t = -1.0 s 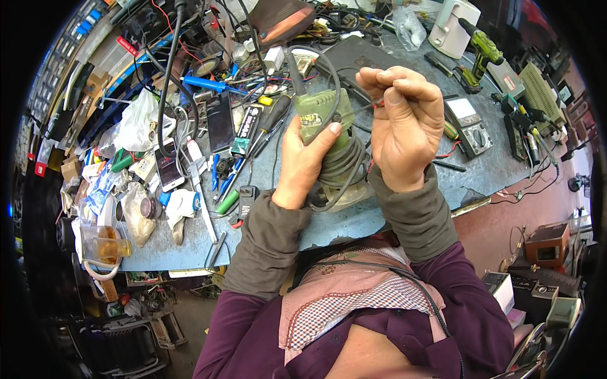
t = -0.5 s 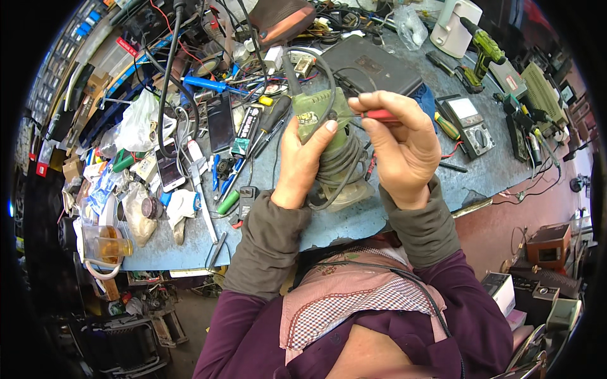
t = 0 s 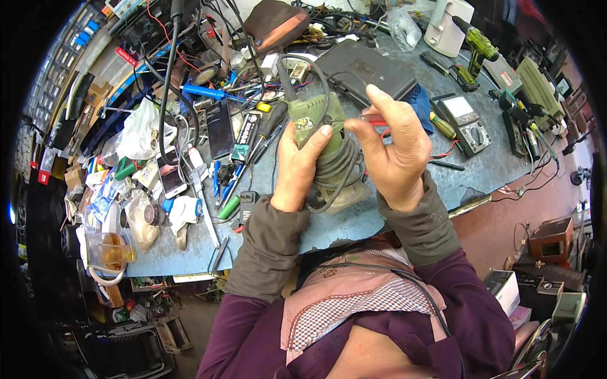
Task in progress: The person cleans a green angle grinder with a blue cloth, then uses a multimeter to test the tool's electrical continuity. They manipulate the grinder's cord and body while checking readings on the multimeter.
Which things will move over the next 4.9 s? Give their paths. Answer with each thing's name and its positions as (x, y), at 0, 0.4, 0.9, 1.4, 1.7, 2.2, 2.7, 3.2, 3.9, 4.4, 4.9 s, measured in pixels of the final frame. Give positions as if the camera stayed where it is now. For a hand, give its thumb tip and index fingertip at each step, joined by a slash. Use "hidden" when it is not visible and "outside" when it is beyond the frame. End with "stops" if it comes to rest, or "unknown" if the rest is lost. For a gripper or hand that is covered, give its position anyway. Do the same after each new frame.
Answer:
green power tool with wrapped cord: (324, 142) (324, 142) (323, 146) (294, 144) (279, 141) (251, 135) (255, 138) (244, 119) (249, 115) (271, 119) (256, 117)
red multimeter test probe: (376, 120) (373, 122) (377, 138) (350, 161) stops
left hand: (327, 127)/(323, 112) (329, 127)/(324, 112) (332, 137)/(324, 115) (292, 155)/(268, 111) (275, 146)/(251, 109) (210, 127)/(233, 104) (212, 126)/(249, 108) (221, 120)/(229, 101) (204, 124)/(230, 100) (226, 116)/(255, 96) (225, 145)/(249, 118)
right hand: (354, 117)/(371, 76) (347, 131)/(365, 83) (357, 133)/(371, 95) (404, 129)/(404, 120) (353, 139)/(351, 132) (338, 117)/(304, 92) (323, 142)/(306, 120) (294, 184)/(284, 171) (321, 136)/(315, 136) (312, 56)/(316, 63) (250, 191)/(252, 173)

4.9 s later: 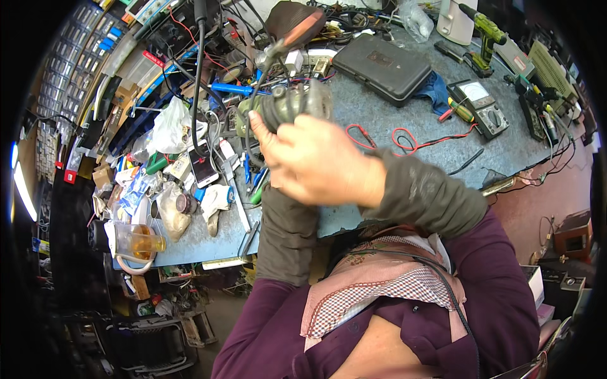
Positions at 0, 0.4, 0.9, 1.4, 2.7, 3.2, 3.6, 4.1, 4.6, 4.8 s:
green power tool with wrapped cord: (283, 107) (287, 114) (297, 103) (293, 116) (312, 131) (306, 172) (310, 148) (320, 124) (321, 145) (304, 134)
left hand: (255, 133)/(277, 109) (251, 124)/(279, 104) (253, 117)/(291, 100) (301, 119)/(296, 107) (340, 149)/(314, 121) (322, 188)/(298, 151) (329, 165)/(305, 133) (335, 142)/(320, 109) (335, 160)/(314, 126) (300, 135)/(304, 119)
right hand: (280, 171)/(281, 155) (297, 188)/(307, 172) (298, 160)/(289, 149) (311, 140)/(316, 134) (346, 125)/(330, 116) (348, 136)/(332, 125) (352, 123)/(340, 117) (361, 103)/(341, 88) (372, 99)/(345, 86) (376, 103)/(342, 85)

